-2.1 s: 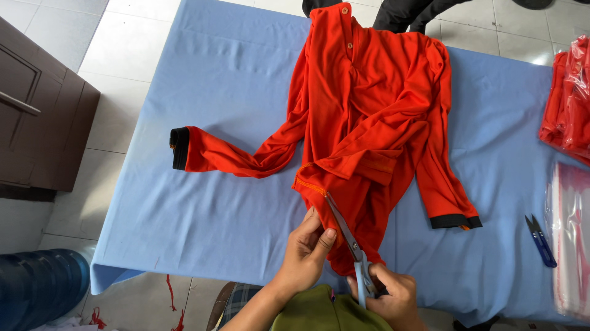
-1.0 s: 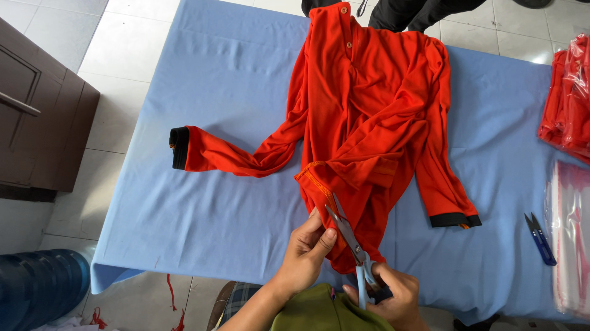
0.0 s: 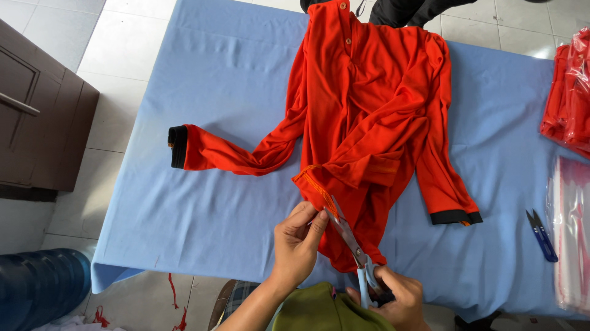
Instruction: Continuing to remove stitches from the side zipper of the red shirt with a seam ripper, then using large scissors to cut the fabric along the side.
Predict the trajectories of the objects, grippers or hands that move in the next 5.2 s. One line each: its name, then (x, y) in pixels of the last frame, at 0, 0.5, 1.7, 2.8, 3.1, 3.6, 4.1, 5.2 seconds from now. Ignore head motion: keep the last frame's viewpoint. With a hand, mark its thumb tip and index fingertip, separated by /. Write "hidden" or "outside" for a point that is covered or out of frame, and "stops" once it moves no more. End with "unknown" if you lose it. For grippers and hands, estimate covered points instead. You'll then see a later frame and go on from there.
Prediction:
red long-sleeved polo shirt: (363, 135) (363, 135) (362, 136) (367, 139) (369, 141) (359, 139) (383, 141) (443, 174)
large scissors with light blue handles: (359, 253) (359, 253) (390, 243) (476, 269) (498, 275) (456, 279) outside (556, 50)
left hand: (326, 219)/(332, 223) (327, 220)/(334, 221) (323, 225)/(332, 213) (338, 190)/(338, 162) (325, 180)/(331, 169) (271, 156)/(266, 172) (323, 203)/(310, 215) (389, 257)/(382, 252)
right hand: (348, 294)/(367, 288) (349, 294)/(371, 291) (359, 274)/(375, 270) outside (436, 304)/(448, 285) (428, 304)/(444, 292) outside (541, 103)/(559, 90)

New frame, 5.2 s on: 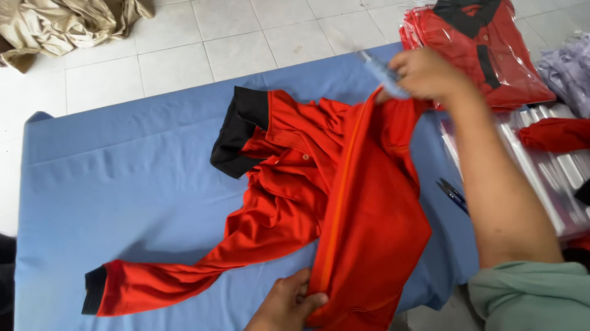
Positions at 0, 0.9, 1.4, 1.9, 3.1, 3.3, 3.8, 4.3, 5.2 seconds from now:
red long-sleeved polo shirt: (336, 202) (323, 195) (316, 200) (310, 203) stops
large scissors with light blue handles: (371, 61) (382, 37) (350, 232) (376, 247) (405, 330) outside (402, 330) outside outside
left hand: (327, 303)/(318, 302) (314, 311)/(316, 290) (317, 304)/(305, 257) (331, 324)/(334, 312) (330, 315)/(335, 295) (327, 316)/(333, 296) (329, 314)/(334, 297) (330, 309)/(335, 302) (335, 309)/(341, 303)
right hand: (383, 107)/(392, 89) (370, 55)/(368, 45) (339, 287)/(352, 270) (349, 297)/(364, 287) outside outside outside outside outside

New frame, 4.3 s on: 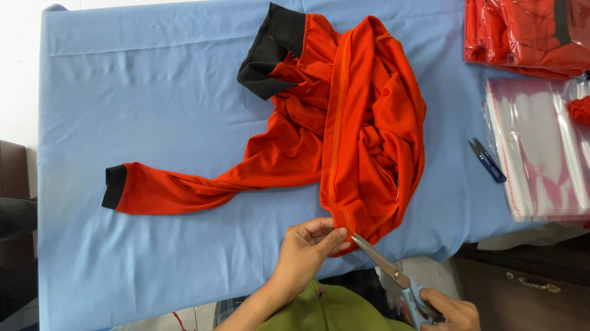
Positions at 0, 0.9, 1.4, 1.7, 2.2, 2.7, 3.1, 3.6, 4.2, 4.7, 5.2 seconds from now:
red long-sleeved polo shirt: (338, 134) (338, 132) (338, 133) (337, 132) (339, 130) (336, 132) (336, 133) (336, 131) (335, 130) (332, 124) (332, 121)
large scissors with light blue handles: (398, 276) (388, 275) (385, 277) (384, 273) (382, 271) (378, 276) (377, 274) (377, 271) (366, 251) (355, 211) (357, 209)
left hand: (346, 235)/(350, 230) (351, 234)/(357, 231) (354, 240)/(363, 231) (357, 247)/(363, 235) (356, 245)/(361, 231) (352, 244)/(358, 236) (357, 252)/(363, 251) (358, 252)/(358, 258) (345, 225)/(337, 242) (337, 184)/(342, 188) (336, 180)/(337, 186)
right hand: (404, 302)/(420, 314) (389, 302)/(405, 323) (399, 309)/(399, 324) (394, 315)/(401, 318) (376, 298)/(390, 315) (400, 309)/(390, 316) (395, 311)/(387, 315) (370, 298)/(382, 315) (379, 286)/(381, 295) (341, 248)/(365, 254) (349, 240)/(359, 249)

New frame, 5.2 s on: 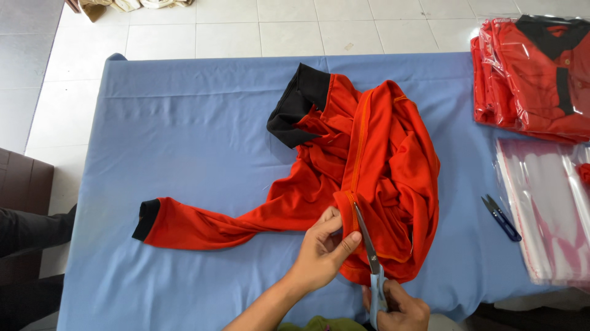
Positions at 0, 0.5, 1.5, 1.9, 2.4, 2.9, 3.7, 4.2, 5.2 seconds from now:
left hand: (358, 235)/(359, 240) (355, 231)/(348, 244) (351, 232)/(345, 246) (355, 238)/(352, 248) (351, 230)/(351, 239) (357, 241)/(353, 251) (353, 233)/(341, 250) (357, 241)/(356, 248) (357, 239)/(358, 245)
right hand: (365, 291)/(375, 302) (350, 294)/(374, 306) (345, 292)/(370, 307) (348, 290)/(374, 308) (354, 299)/(376, 313) (350, 297)/(374, 308) (347, 302)/(369, 312) (350, 298)/(374, 312) (347, 301)/(374, 314)

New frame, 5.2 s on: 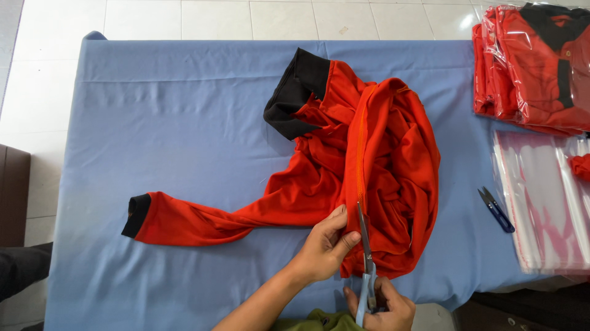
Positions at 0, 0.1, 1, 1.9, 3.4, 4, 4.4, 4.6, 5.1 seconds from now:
left hand: (361, 237)/(361, 242) (360, 238)/(365, 238) (356, 232)/(358, 239) (358, 231)/(368, 216) (361, 224)/(355, 235) (366, 231)/(368, 236) (364, 222)/(368, 223) (365, 227)/(362, 235) (366, 226)/(372, 225)

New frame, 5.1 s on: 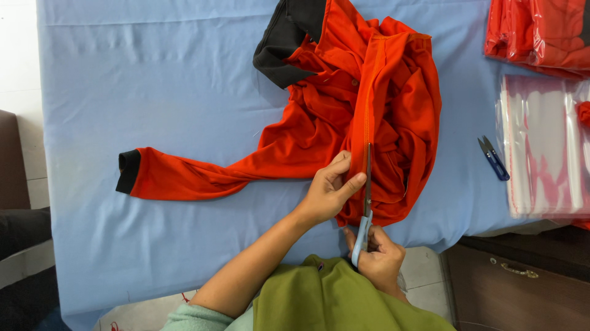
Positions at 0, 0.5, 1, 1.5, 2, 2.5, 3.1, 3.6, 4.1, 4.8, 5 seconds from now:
left hand: (362, 178)/(369, 177) (362, 175)/(371, 167) (363, 179)/(367, 182) (360, 175)/(371, 165) (361, 175)/(370, 164) (363, 178)/(372, 174) (359, 174)/(347, 185) (360, 176)/(364, 178) (362, 178)/(364, 187) stops

